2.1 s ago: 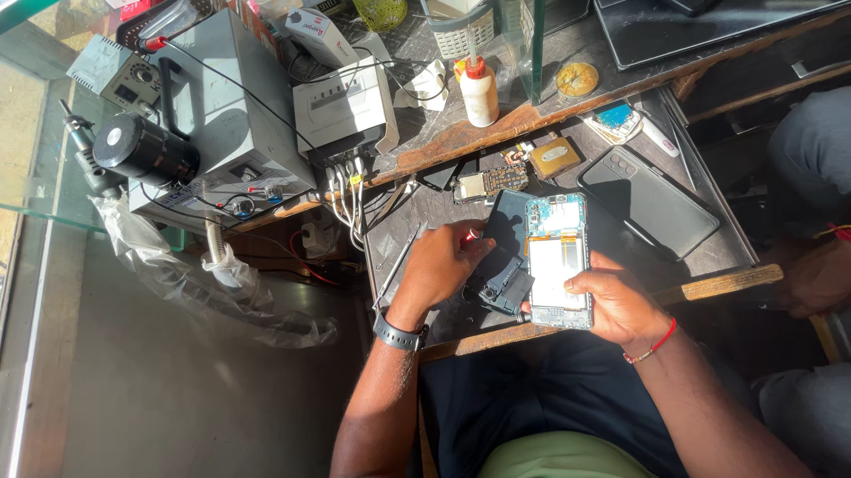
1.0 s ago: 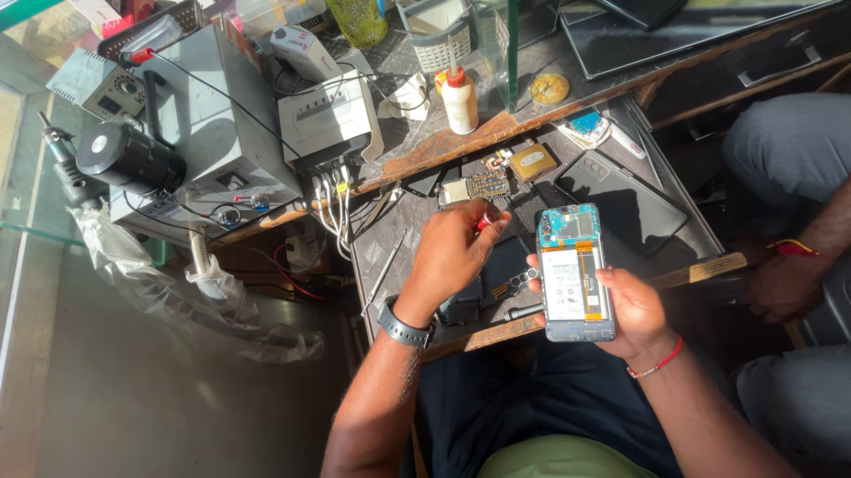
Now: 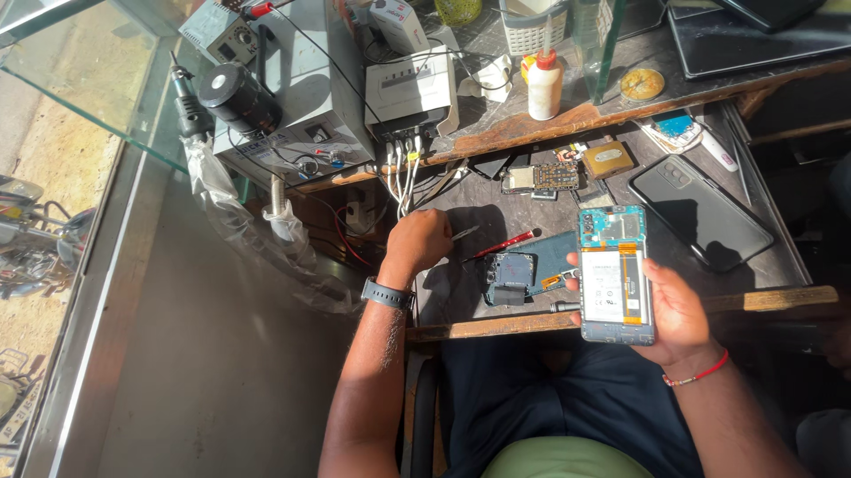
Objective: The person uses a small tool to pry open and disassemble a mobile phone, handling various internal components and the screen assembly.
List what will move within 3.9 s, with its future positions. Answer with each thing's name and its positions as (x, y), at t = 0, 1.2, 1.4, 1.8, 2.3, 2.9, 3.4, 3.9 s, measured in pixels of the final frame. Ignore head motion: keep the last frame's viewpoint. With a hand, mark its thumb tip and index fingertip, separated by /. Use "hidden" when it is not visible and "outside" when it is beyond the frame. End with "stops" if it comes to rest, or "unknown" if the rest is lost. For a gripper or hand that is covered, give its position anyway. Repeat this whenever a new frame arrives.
opened smartphone with exposed battery: (614, 275) (609, 276) (603, 280) (605, 283) (607, 289) (605, 292) (605, 292) (634, 212)
thin metal pry tool: (459, 235) (483, 351) (493, 237) (518, 233) (527, 229) (523, 234) (504, 234) (592, 363)
left hand: (443, 238)/(444, 236) (536, 337)/(549, 325) (531, 248)/(533, 240) (558, 245)/(549, 239) (560, 242)/(549, 232) (564, 251)/(554, 247) (519, 236)/(519, 240) (599, 366)/(612, 380)
right hand: (650, 259)/(594, 241) (639, 260)/(583, 251) (630, 263)/(575, 262) (629, 268)/(575, 266) (641, 263)/(578, 263) (649, 266)/(575, 270) (651, 268)/(579, 266) (710, 213)/(629, 172)

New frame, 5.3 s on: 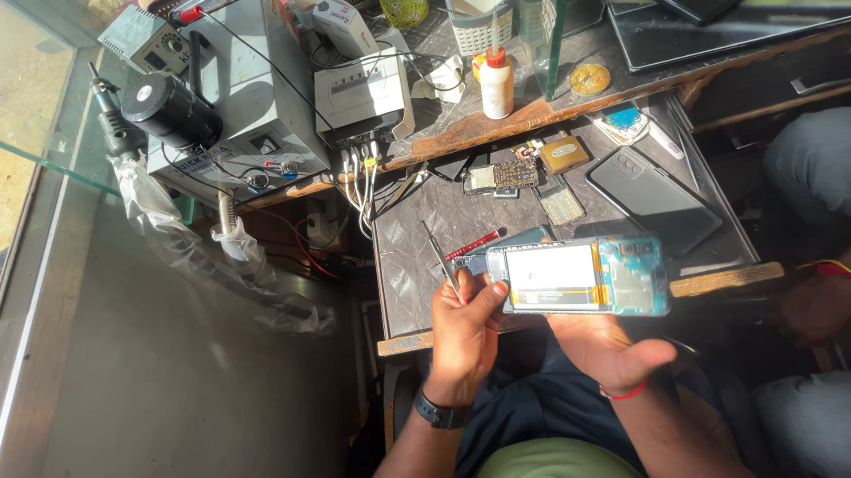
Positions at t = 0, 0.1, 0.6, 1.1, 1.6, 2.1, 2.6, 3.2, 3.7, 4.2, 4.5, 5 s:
opened smartphone with exposed battery: (578, 278) (567, 295) (549, 331) (569, 300) (551, 304) stops
red precision screwdriver: (473, 246) (473, 246) (473, 246) (473, 246) (479, 243) (491, 244) (463, 188) (484, 232) (496, 241) (498, 241) (496, 239) (491, 235)
thin metal pry tool: (440, 256) (435, 240) (467, 204) stops
left hand: (500, 284)/(467, 301) (487, 269)/(450, 280) (485, 220)/(457, 221) (414, 206)/(400, 205) (465, 251)/(463, 246) (482, 248)/(477, 244) (468, 205)/(455, 191) (493, 239)/(481, 208) (490, 242)/(480, 229) (493, 240)/(480, 231) (495, 238)/(480, 227) (503, 245)/(486, 225)
right hand: (671, 350)/(577, 245) (716, 335)/(573, 265) (554, 305)/(532, 297) (595, 260)/(542, 235) (591, 247)/(522, 246) (592, 248)/(523, 244) (570, 260)/(517, 259) (575, 253)/(521, 252) (563, 246)/(514, 246) (564, 248)/(512, 256) stops

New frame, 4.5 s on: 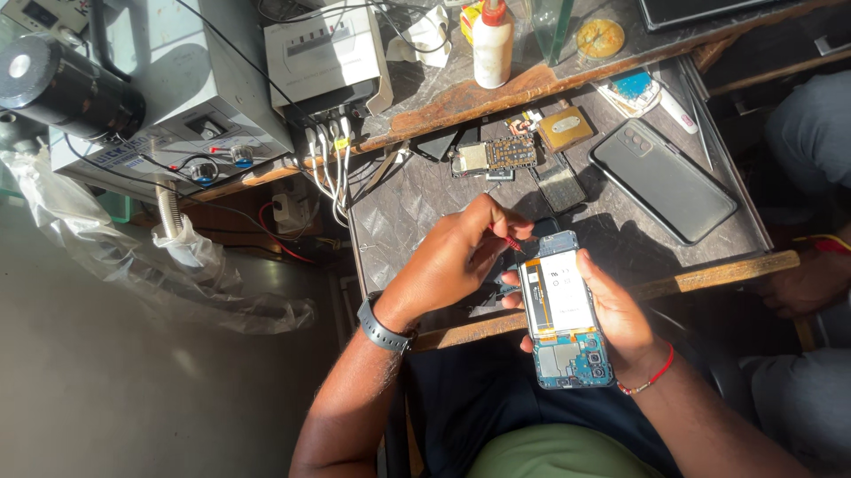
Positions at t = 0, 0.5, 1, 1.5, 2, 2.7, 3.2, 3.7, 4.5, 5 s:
red precision screwdriver: (508, 240) (499, 231) (500, 234) (481, 232) (476, 233) (495, 238) (499, 238) (486, 230) (479, 233) (484, 240)
left hand: (510, 243)/(494, 232) (516, 247)/(498, 225) (516, 250)/(498, 223) (502, 234)/(472, 213) (502, 235)/(473, 217) (509, 233)/(487, 225) (503, 242)/(490, 231) (504, 239)/(481, 226) (499, 247)/(476, 218) (510, 248)/(483, 226)

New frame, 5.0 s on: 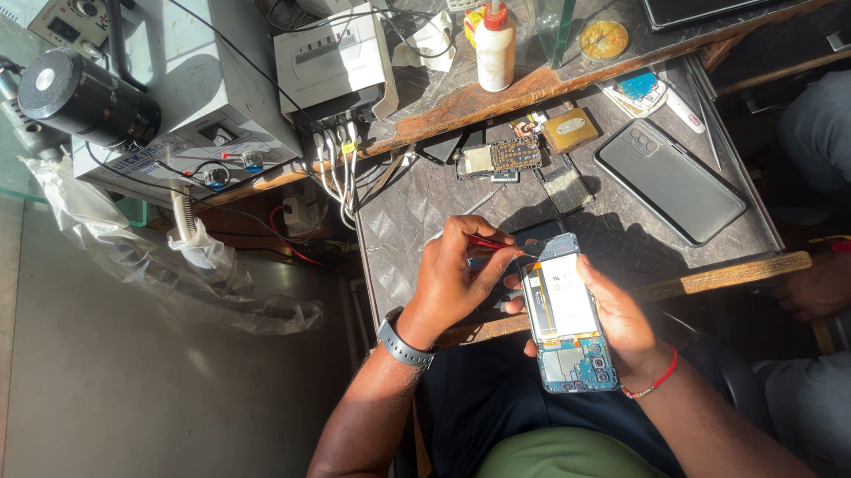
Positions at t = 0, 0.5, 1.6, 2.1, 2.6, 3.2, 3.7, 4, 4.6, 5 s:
red precision screwdriver: (488, 244) (519, 253) (503, 241) (500, 241) (500, 243) (511, 247) (507, 249) (505, 250) (504, 251) (515, 253)
left hand: (514, 253)/(487, 231) (518, 255)/(507, 242) (520, 250)/(502, 231) (515, 251)/(499, 230) (522, 255)/(496, 228) (532, 258)/(509, 236) (528, 258)/(509, 235) (521, 259)/(502, 236) (519, 259)/(500, 240) (533, 261)/(515, 243)

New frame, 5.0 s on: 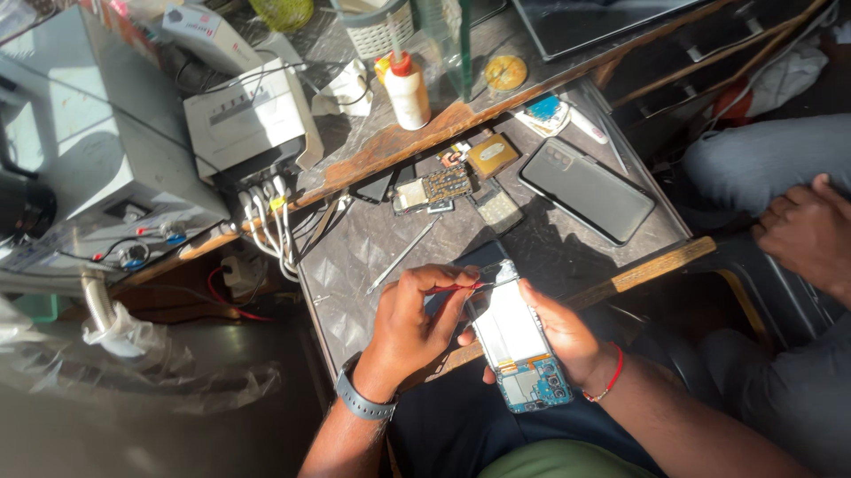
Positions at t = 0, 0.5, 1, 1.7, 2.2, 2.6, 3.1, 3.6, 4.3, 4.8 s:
opened smartphone with exposed battery: (516, 339) (524, 349) (521, 352) (526, 355) (521, 356) (519, 352) (516, 351) (521, 346) stops
red precision screwdriver: (452, 287) (489, 283) (478, 284) (471, 279) (468, 281) (467, 282) (468, 284) (446, 268) (446, 269) (467, 274)
left hand: (471, 290)/(449, 278) (489, 292)/(484, 271) (477, 286)/(462, 275) (475, 285)/(452, 269) (479, 289)/(452, 274) (477, 287)/(456, 275) (464, 288)/(448, 275) (461, 273)/(439, 254) (464, 271)/(440, 262) (472, 280)/(458, 268)

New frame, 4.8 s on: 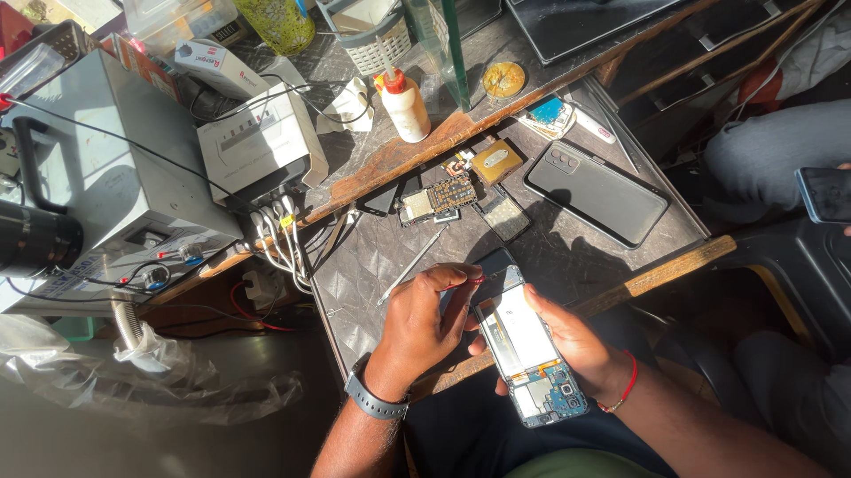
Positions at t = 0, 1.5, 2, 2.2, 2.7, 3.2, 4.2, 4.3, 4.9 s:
red precision screwdriver: (468, 280) (441, 289) (450, 288) (449, 284) (440, 285) (443, 286) (433, 282) (442, 282) (460, 281)
left hand: (473, 286)/(458, 275) (459, 290)/(425, 282) (454, 293)/(429, 282) (450, 291)/(427, 275) (451, 291)/(425, 274) (455, 288)/(428, 268) (462, 285)/(429, 264) (458, 287)/(435, 274) (455, 289)/(441, 284)
right hand: (533, 284)/(480, 309) (516, 299)/(469, 323) (514, 301)/(468, 322) (515, 301)/(470, 323) (518, 299)/(470, 327) (522, 301)/(471, 318) (517, 292)/(468, 304) (518, 292)/(470, 307) (521, 293)/(471, 311)

